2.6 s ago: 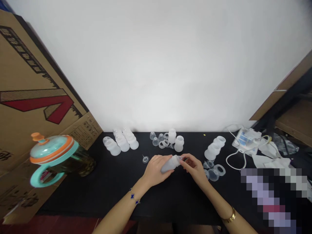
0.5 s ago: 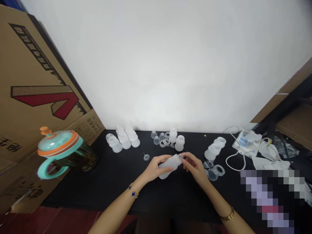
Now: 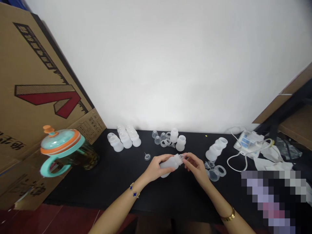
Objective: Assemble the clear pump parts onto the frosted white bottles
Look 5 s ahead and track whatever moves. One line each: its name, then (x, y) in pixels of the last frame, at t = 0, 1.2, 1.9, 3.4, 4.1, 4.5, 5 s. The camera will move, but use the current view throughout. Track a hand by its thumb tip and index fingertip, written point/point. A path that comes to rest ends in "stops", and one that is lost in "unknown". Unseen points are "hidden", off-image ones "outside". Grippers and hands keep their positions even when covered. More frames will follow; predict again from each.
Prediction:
right hand: (183, 159)/(182, 157) (183, 158)/(183, 159) (184, 159)/(183, 159) (180, 163)/(179, 154) stops

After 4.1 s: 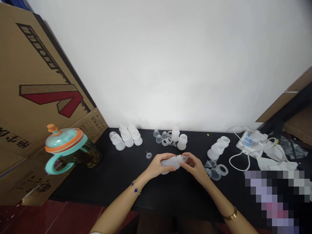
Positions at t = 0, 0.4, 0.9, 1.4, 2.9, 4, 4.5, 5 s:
left hand: (177, 169)/(177, 157) (177, 169)/(177, 157) (176, 167)/(177, 157) (176, 168)/(177, 157) (175, 166)/(177, 158) (175, 168)/(177, 158) (175, 165)/(178, 161) (171, 157)/(179, 163)

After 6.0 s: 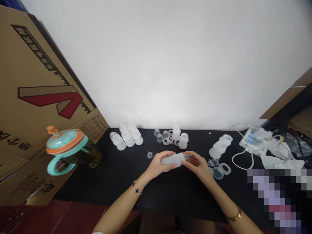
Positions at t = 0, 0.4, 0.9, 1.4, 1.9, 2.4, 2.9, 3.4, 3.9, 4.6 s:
frosted white bottle: (171, 161) (171, 160) (170, 162) (168, 167) (168, 168) (168, 167) (169, 166) (170, 164) (171, 165) (171, 168)
left hand: (177, 166)/(176, 154) (176, 167)/(175, 153) (175, 164)/(175, 156) (169, 156)/(175, 167) (171, 158)/(176, 164) (172, 162)/(175, 162) (173, 163)/(175, 160) (175, 167)/(176, 159) (177, 166)/(177, 161) (175, 165)/(178, 168)

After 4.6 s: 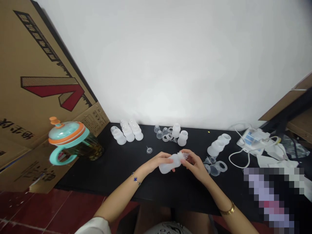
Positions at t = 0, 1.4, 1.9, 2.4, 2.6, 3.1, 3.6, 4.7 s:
left hand: (174, 160)/(177, 164) (177, 166)/(176, 161) (179, 168)/(177, 160) (179, 169)/(178, 160) stops
right hand: (181, 160)/(179, 154) (181, 158)/(181, 154) (180, 157)/(182, 155) (180, 157)/(184, 157) (181, 157)/(185, 158) stops

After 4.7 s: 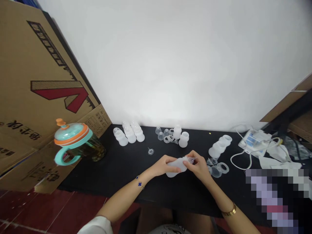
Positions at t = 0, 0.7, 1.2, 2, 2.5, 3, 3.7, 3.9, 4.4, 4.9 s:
frosted white bottle: (176, 166) (173, 159) (175, 161) (179, 163) (178, 162) (177, 163) (175, 155) stops
clear nipple with screw collar: (188, 160) (183, 150) (183, 149) (179, 148) (179, 148) (178, 150) (175, 149) stops
left hand: (182, 171)/(182, 170) (176, 158)/(179, 158) (175, 156)/(178, 153) (177, 157)/(180, 153) (176, 158)/(179, 152) (178, 165)/(179, 153) (175, 160)/(175, 147) stops
right hand: (183, 160)/(187, 161) (184, 156)/(181, 152) (182, 159)/(179, 155) (182, 158)/(180, 153) (181, 158)/(179, 152) (180, 160)/(178, 153) (181, 160)/(182, 159) (189, 158)/(192, 159) (199, 161)/(201, 159) (192, 160)/(192, 152)

